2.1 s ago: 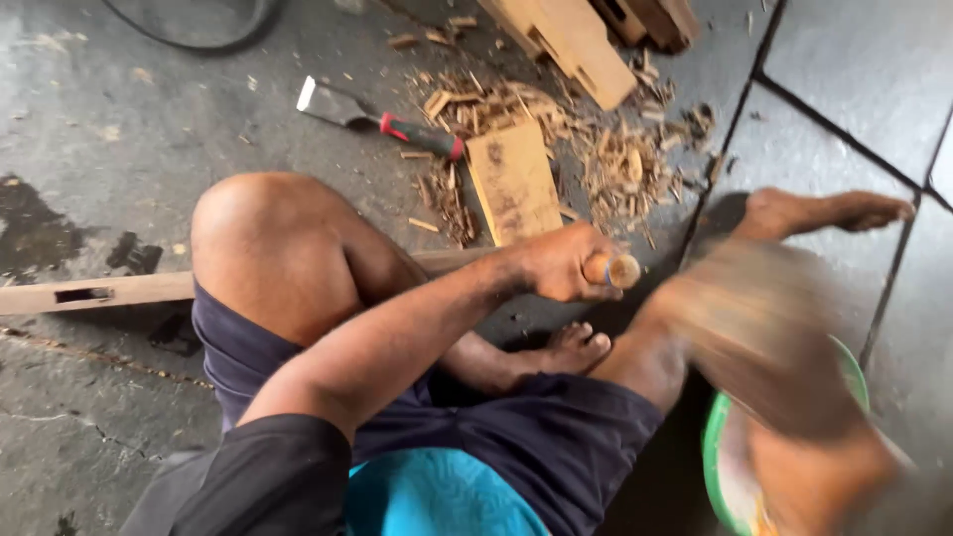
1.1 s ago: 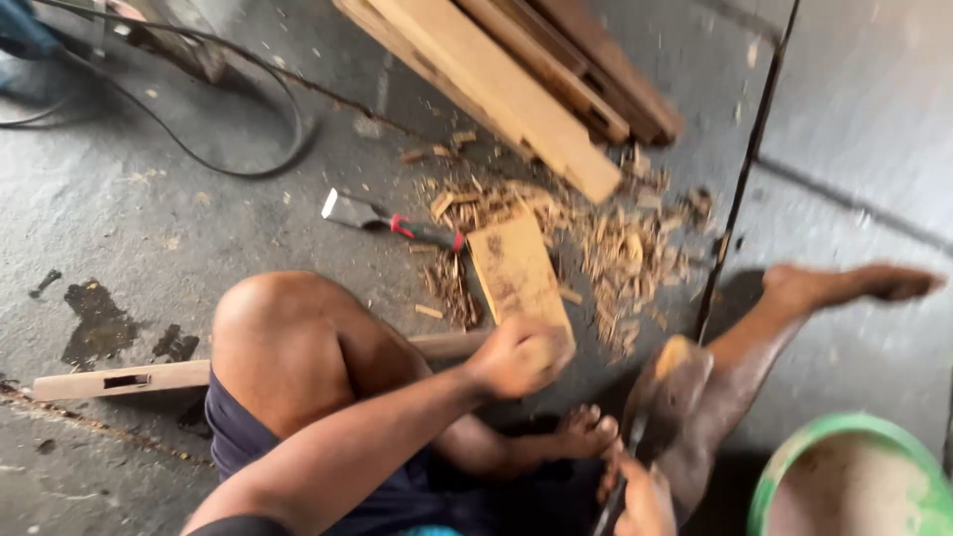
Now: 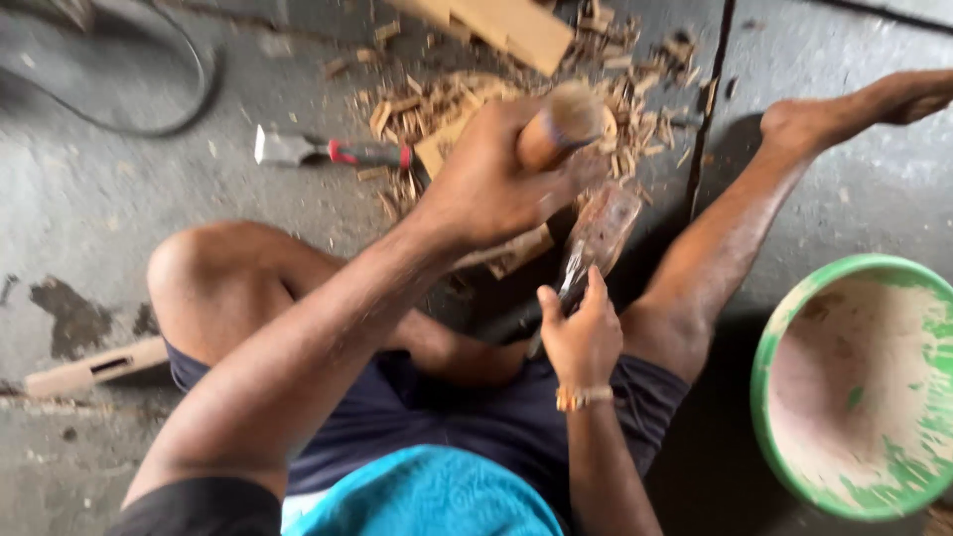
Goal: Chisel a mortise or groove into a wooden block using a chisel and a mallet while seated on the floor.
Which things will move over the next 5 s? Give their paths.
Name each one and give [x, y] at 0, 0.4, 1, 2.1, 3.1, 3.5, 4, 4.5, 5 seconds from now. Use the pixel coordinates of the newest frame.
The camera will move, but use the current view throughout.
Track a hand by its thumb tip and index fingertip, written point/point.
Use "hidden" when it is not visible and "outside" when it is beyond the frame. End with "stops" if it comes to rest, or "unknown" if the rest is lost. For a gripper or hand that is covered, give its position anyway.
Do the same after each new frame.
wooden mallet: [596, 246] [577, 228] [577, 228] [577, 228] [577, 228] [598, 222] [820, 256] [635, 244] [686, 264]
wooden-handled chisel with blue collar: [545, 137] [598, 239] [615, 230] [613, 225] [469, 166] [459, 167] [487, 217] [490, 228] [498, 233]
long wooden rail with mortises: [149, 353] [345, 248] [318, 205] [349, 227] [96, 352] stops
left hand: [603, 192]/[581, 174] [452, 234]/[435, 189] [407, 231]/[393, 171] [425, 205]/[414, 176] [504, 197]/[501, 170] [500, 210]/[487, 202] [509, 246]/[507, 236] [513, 241]/[516, 223] [516, 256]/[520, 241]
right hand: [538, 285]/[588, 274] [565, 255]/[554, 256] [585, 241]/[573, 242] [581, 235]/[572, 236] [508, 297]/[599, 275] [556, 288]/[573, 276] [716, 253]/[710, 262] [658, 280]/[680, 263] [595, 328]/[610, 329]

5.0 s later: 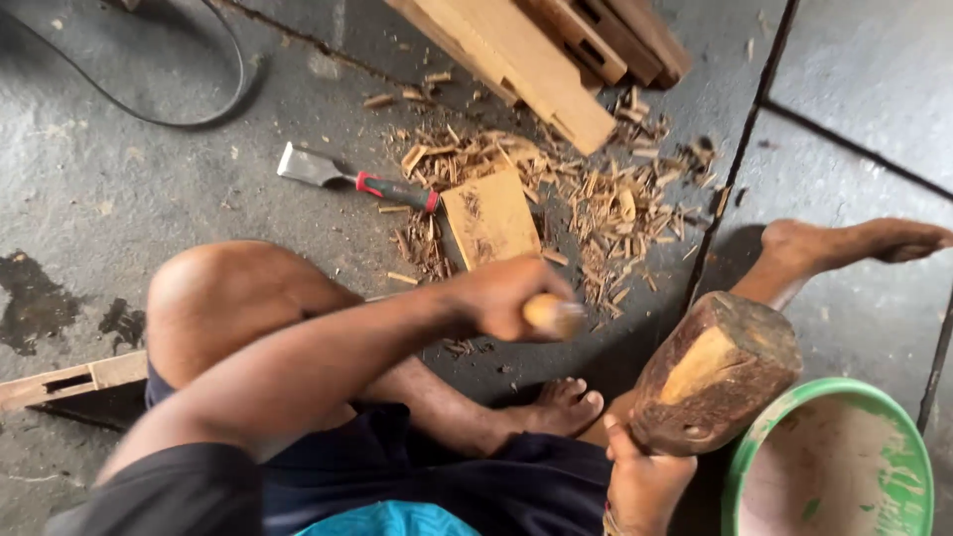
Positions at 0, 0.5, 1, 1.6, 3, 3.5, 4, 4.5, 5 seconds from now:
wooden mallet: [712, 375] [738, 357] [851, 438] [870, 394] [601, 290] stops
wooden-handled chisel with blue collar: [546, 314] [564, 251] [571, 275] [567, 272] [520, 290] [524, 303] [491, 283] [566, 315] [512, 304]
long wooden rail with mortises: [131, 368] [131, 368] [131, 368] [131, 368] [131, 368] [131, 368] [131, 368] [131, 368] [337, 288]
left hand: [560, 339]/[565, 325] [579, 290]/[582, 252] [594, 311]/[590, 279] [575, 321]/[581, 293] [556, 316]/[539, 320] [558, 334]/[536, 330] [552, 327]/[534, 321] [569, 324]/[576, 318] [440, 287]/[437, 260]
right hand: [610, 415]/[625, 419] [616, 400]/[630, 403] [700, 413]/[734, 409] [730, 377]/[743, 370] [562, 319]/[605, 284] [580, 327]/[603, 301] [581, 306]/[595, 290] [587, 315]/[608, 280] [525, 293]/[547, 278]

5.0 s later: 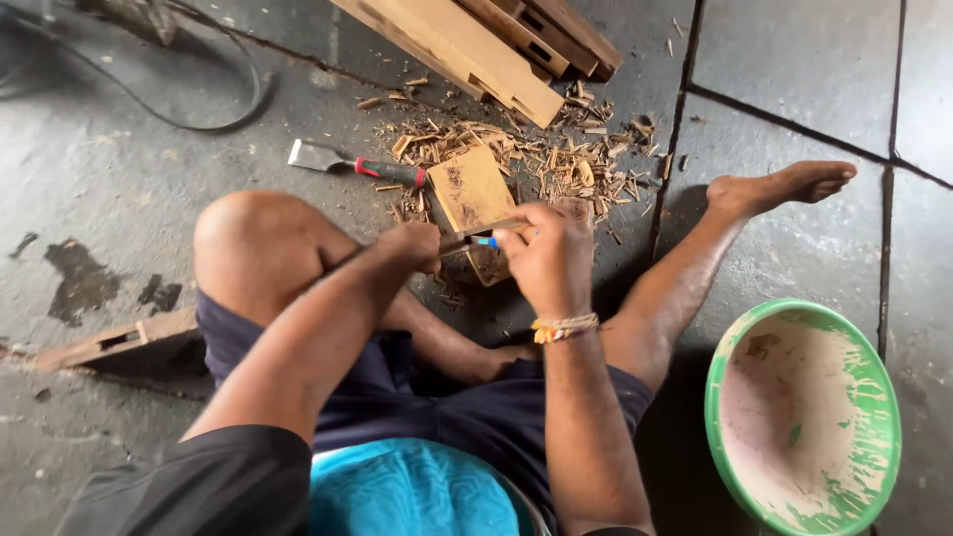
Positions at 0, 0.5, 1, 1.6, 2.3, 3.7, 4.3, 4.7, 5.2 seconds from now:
wooden-handled chisel with blue collar: [490, 241] [509, 218] [490, 213] [488, 252] [503, 229] [618, 274] [615, 303] [619, 305] [613, 310]
long wooden rail with mortises: [340, 274] [353, 237] [355, 234] [359, 282] [363, 245] [356, 240] [337, 228] [338, 205] [349, 254]
left hand: [435, 276]/[430, 255] [431, 231]/[428, 219] [425, 228]/[423, 216] [432, 240]/[425, 218] [430, 229]/[429, 227] [424, 238]/[418, 211] [407, 210]/[401, 201] [410, 188]/[402, 171] [429, 218]/[416, 209]
right hand: [499, 230]/[515, 212] [512, 214]/[525, 221] [500, 207]/[510, 205] [496, 224]/[502, 214] [508, 212]/[510, 200] [628, 323]/[655, 323] [630, 342]/[653, 342] [632, 347]/[655, 349] [626, 352]/[647, 353]

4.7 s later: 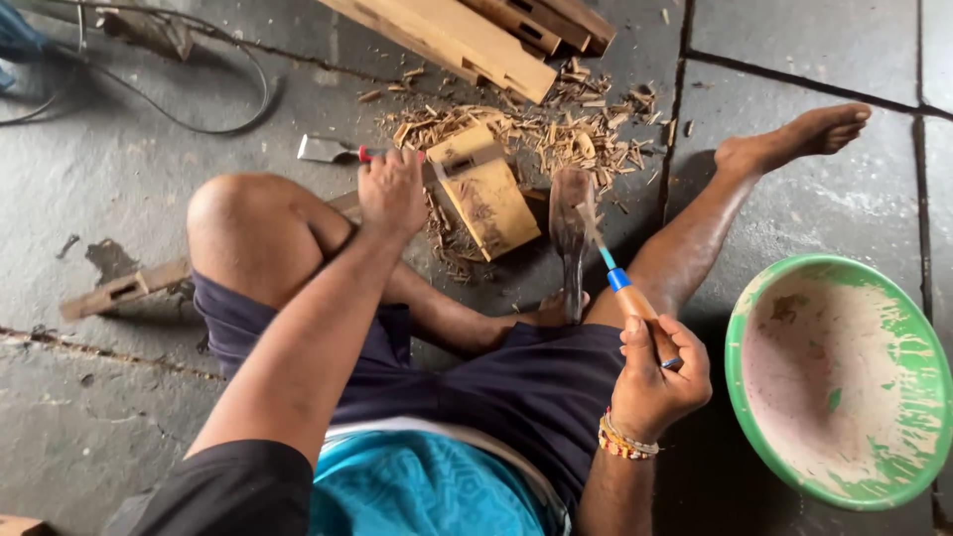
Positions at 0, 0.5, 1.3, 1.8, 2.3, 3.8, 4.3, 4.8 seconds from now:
wooden-handled chisel with blue collar: [618, 278] [607, 284] [603, 296] [539, 261] [460, 130] [422, 107] [460, 141] [458, 144]
long wooden rail with mortises: [343, 208] [357, 255] [346, 240] [385, 300] [425, 269] [415, 292] [408, 293] [408, 305]
left hand: [413, 189]/[404, 173] [434, 216]/[422, 209] [437, 246]/[423, 227] [484, 281]/[471, 235] [533, 213]/[542, 184] [466, 146]/[450, 131] [465, 144]/[470, 122] [462, 153]/[466, 129]
right hand: [634, 320]/[659, 321] [629, 326]/[652, 325] [621, 335]/[644, 334] [579, 299]/[598, 295] [575, 266]/[590, 249] [496, 242]/[497, 243] [489, 249]/[493, 239] [501, 239]/[499, 229]

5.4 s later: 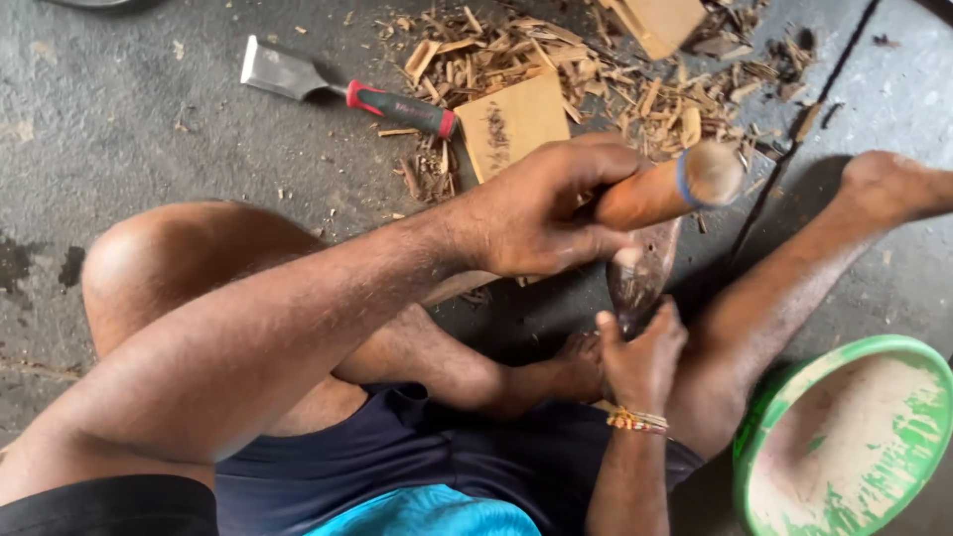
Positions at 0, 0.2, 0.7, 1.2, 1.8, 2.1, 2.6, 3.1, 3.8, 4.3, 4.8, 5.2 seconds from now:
wooden mallet: [642, 268] [640, 254] [640, 254] [670, 257] stops
wooden-handled chisel with blue collar: [648, 195] [625, 210] [627, 257] [632, 268] [419, 180] [377, 171] [360, 246] stops
wide chisel with red and black handle: [353, 94] [353, 94] [353, 94] [353, 94] [353, 94] [353, 94] [404, 53] [639, 204] [672, 314] [660, 296] [638, 289] [605, 294]
left hand: [636, 258]/[662, 190] [641, 279]/[659, 212] [620, 282]/[629, 255] [591, 272]/[620, 265] [504, 172]/[522, 146] [437, 152]/[439, 112] [440, 64]/[438, 24] [631, 228]/[625, 189] [659, 351]/[651, 313] [640, 324]/[647, 309] [612, 313]/[614, 299] [601, 315]/[608, 303]
right hand: [608, 312]/[672, 293] [587, 312]/[632, 307] [595, 302]/[632, 294] [659, 271]/[701, 244] [626, 282]/[648, 267] [633, 283]/[652, 270] [634, 287]/[649, 281] [634, 277]/[645, 272] [733, 316]/[746, 310] [800, 315]/[845, 287] [946, 377]/outside outside/[952, 475]

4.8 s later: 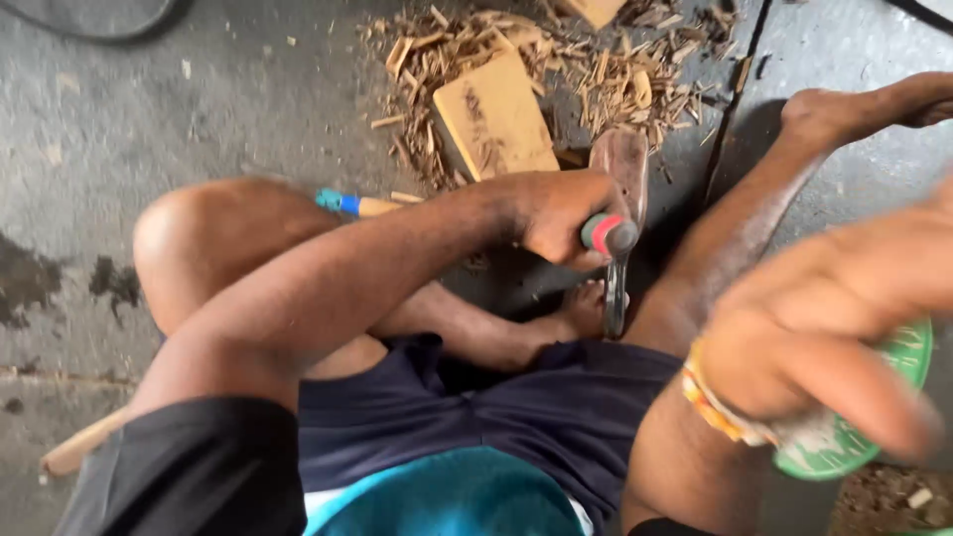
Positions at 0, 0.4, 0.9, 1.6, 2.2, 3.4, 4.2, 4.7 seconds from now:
wooden mallet: [619, 176] [619, 176] [619, 176] [653, 196] [876, 371] [641, 231] [744, 281] [644, 236]
wide chisel with red and black handle: [602, 234] [577, 245] [575, 195] [585, 213] [579, 263] [561, 221] [580, 224] [551, 227]
left hand: [588, 271]/[589, 259] [579, 275]/[584, 265] [569, 250]/[573, 234] [590, 235]/[580, 223] [567, 270]/[575, 257] [568, 242]/[570, 227] [590, 234]/[579, 210] [565, 239]/[574, 222]
right hand: [859, 250]/[932, 263] [906, 376]/[877, 323] [649, 222]/[732, 132] [610, 261]/[625, 257] outside/[920, 403] [694, 272]/[713, 281] [670, 318]/[713, 312] [685, 277]/[709, 271]

